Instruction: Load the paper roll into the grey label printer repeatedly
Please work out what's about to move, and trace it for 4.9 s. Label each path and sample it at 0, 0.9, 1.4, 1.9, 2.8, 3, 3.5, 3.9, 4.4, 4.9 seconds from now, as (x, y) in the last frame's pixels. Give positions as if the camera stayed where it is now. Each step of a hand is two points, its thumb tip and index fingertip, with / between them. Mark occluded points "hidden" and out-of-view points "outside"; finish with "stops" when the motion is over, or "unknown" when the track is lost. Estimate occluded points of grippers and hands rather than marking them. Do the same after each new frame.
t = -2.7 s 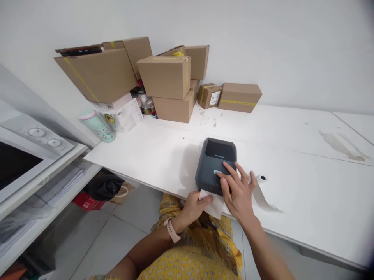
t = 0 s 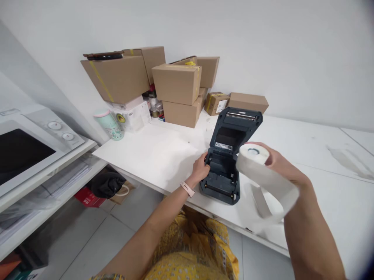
small white paper roll: (261, 202) (267, 190) (293, 188) (222, 167) (219, 170) stops
right hand: (248, 167)/(243, 145) (268, 192)/(263, 183) (296, 185)/(276, 185) (223, 172)/(221, 169) (221, 188)/(215, 181) (221, 194)/(213, 186) (220, 197)/(212, 187) (221, 198)/(213, 189) (217, 197)/(214, 189) (214, 198)/(214, 190)

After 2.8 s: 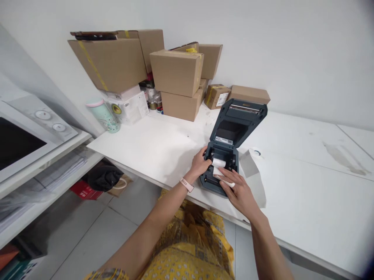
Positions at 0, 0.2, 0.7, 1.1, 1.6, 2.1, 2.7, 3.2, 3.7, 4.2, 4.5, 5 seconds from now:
grey label printer: (223, 153) (222, 153) (223, 153) (223, 152) (223, 152) (223, 152) (224, 152) (222, 153) (222, 164) stops
small white paper roll: (219, 164) (218, 164) (219, 164) (219, 164) (219, 164) (219, 164) (220, 163) (220, 165) (217, 196) (217, 196) (217, 196) (219, 200)
left hand: (208, 162)/(209, 146) (208, 161)/(210, 146) (210, 162)/(209, 146) (211, 162)/(209, 146) (210, 162)/(210, 146) (211, 162)/(210, 146) (225, 185)/(228, 172) (213, 194)/(219, 197) (211, 198)/(215, 198) (217, 195)/(218, 178) (200, 192)/(203, 191) (222, 196)/(217, 205)
right hand: (221, 182)/(214, 175) (220, 188)/(213, 180) (219, 190)/(211, 181) (221, 192)/(213, 183) (217, 191)/(214, 183) (214, 192)/(214, 184) (223, 214)/(217, 197) (281, 96)/(261, 97) (228, 194)/(225, 177) (237, 196)/(227, 181) (244, 198)/(230, 181) (247, 192)/(230, 181)

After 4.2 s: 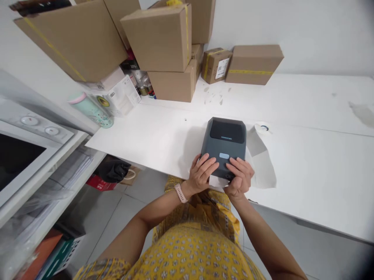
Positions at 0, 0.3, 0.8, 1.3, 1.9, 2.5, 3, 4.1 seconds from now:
grey label printer: (224, 149) (223, 152) (224, 152) (221, 150) (223, 153) (225, 144) (225, 139) (224, 140)
small white paper roll: (218, 181) (218, 181) (220, 188) (218, 183) (218, 183) (218, 183) (218, 183) hidden
left hand: (218, 184)/(218, 166) (199, 183)/(204, 180) (224, 184)/(219, 192) (202, 181)/(207, 188) (204, 170)/(199, 153) (213, 149)/(204, 134) (215, 153)/(206, 137) (206, 147)/(206, 130)
right hand: (240, 183)/(228, 168) (248, 185)/(231, 168) (250, 179)/(232, 168) (227, 165)/(221, 164) (248, 173)/(249, 157) (280, 106)/(285, 82) (271, 63)/(270, 57) unknown

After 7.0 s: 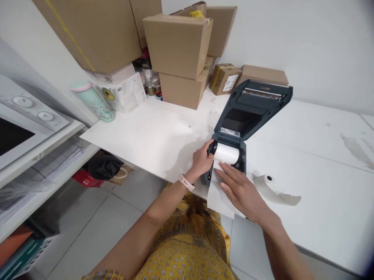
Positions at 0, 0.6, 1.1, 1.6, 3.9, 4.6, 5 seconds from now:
grey label printer: (228, 146) (228, 147) (230, 146) (230, 147) (236, 159) (228, 167) (230, 167)
large white label roll: (227, 154) (227, 154) (228, 154) (228, 155) (228, 155) (221, 207) (218, 205)
left hand: (209, 154)/(214, 140) (209, 154)/(214, 140) (216, 155)/(209, 141) (223, 174)/(210, 151) (239, 165)/(241, 160) (228, 209)/(222, 204) (213, 196)/(209, 199)
right hand: (222, 185)/(214, 169) (218, 188)/(214, 171) (219, 191)/(214, 175) (311, 121)/(305, 111) (234, 160)/(227, 146) (242, 167)/(252, 150) (244, 185)/(231, 176)

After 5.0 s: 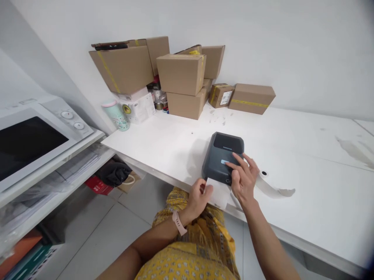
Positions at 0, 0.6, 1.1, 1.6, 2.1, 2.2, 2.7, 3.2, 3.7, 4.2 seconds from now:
grey label printer: (224, 157) (226, 157) (226, 157) (226, 157) (226, 159) (226, 158) (230, 151) (229, 144) (229, 141) (229, 138)
large white label roll: (218, 194) (220, 190) (220, 190) (220, 190) (220, 190) (220, 190) (220, 190) (220, 190) (224, 150) (228, 151)
left hand: (212, 185)/(209, 190) (213, 171)/(207, 155) (211, 170)/(208, 153) (203, 165)/(204, 155) unknown
right hand: (236, 170)/(226, 165) (243, 173)/(234, 162) (245, 173)/(237, 158) (251, 176)/(252, 163) (250, 177)/(246, 166) (251, 177)/(246, 167) (265, 160)/(258, 143) (259, 100)/(260, 99) (230, 140)/(230, 134) (223, 157)/(216, 146)

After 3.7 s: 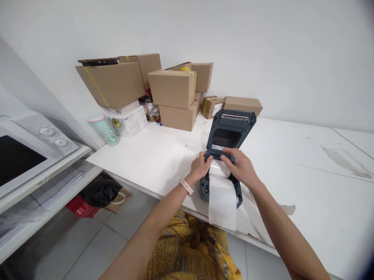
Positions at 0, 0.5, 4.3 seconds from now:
large white label roll: (219, 168) (223, 167) (242, 168)
small white paper roll: (286, 209) (286, 209) (218, 172)
left hand: (211, 157)/(207, 153) (210, 155)/(207, 153) (209, 170)/(208, 152)
right hand: (224, 156)/(224, 149) (219, 175)/(211, 162) (219, 197)/(214, 185)

